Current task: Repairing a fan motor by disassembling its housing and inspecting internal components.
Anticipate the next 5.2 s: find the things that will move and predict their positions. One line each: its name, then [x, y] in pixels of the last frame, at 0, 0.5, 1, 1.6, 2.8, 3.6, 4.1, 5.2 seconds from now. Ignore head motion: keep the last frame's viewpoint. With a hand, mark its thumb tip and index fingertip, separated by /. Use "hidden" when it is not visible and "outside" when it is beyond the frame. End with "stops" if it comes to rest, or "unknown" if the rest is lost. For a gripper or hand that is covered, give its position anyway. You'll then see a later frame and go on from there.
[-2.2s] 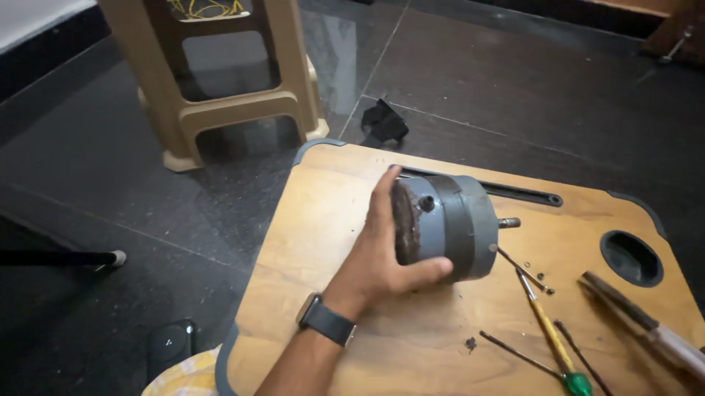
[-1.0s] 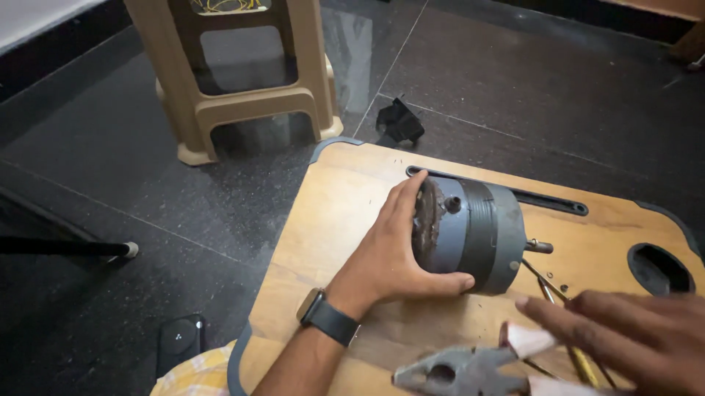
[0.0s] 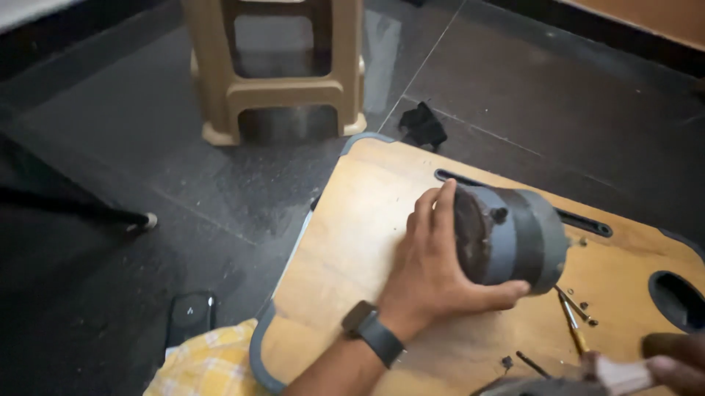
grey-blue cylindrical fan motor: [508, 240] [494, 220] [490, 219] [495, 219] [499, 218] [512, 244] [511, 238] [514, 234]
pliers with pale handles: hidden hidden [624, 353] [624, 353] hidden hidden [544, 336] hidden
left hand: [520, 294]/[449, 181] [536, 262]/[425, 176] [534, 259]/[434, 172] [538, 263]/[450, 167] [539, 263]/[459, 166] [512, 291]/[477, 169] [522, 298]/[469, 167] [524, 292]/[469, 167]

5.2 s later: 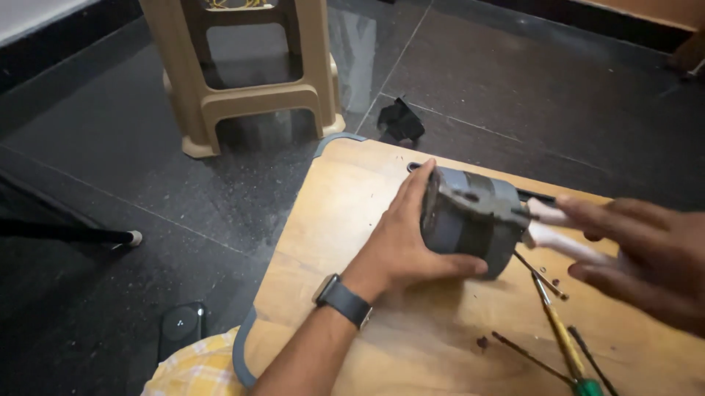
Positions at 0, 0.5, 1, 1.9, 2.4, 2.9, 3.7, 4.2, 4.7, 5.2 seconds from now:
grey-blue cylindrical fan motor: [471, 222] [473, 209] [457, 201] [507, 199] stops
left hand: [481, 276]/[429, 161] [505, 244]/[412, 162] [499, 241]/[406, 158] [540, 246]/[485, 148] [543, 241]/[481, 146] [545, 242]/[485, 148] [550, 241]/[489, 148] [550, 239]/[492, 146] [546, 243]/[487, 147] [543, 242]/[487, 147]

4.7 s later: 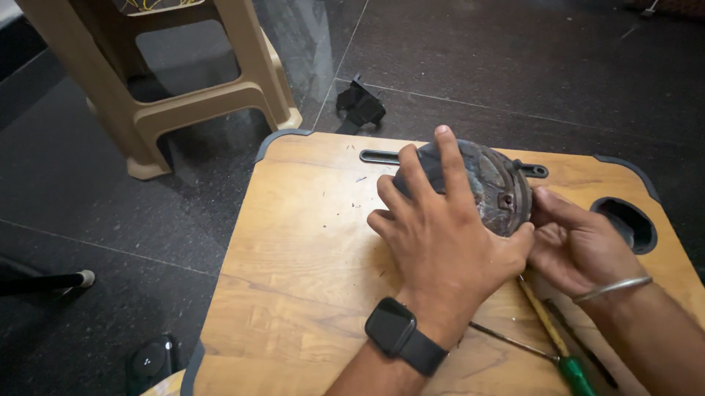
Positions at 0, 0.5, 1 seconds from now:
grey-blue cylindrical fan motor: [474, 188] [474, 190] [458, 198]
left hand: [523, 233]/[439, 132] [519, 233]/[439, 133] [498, 245]/[406, 145]
right hand: [545, 186]/[516, 186] [538, 193]/[525, 185] [526, 193]/[512, 187]

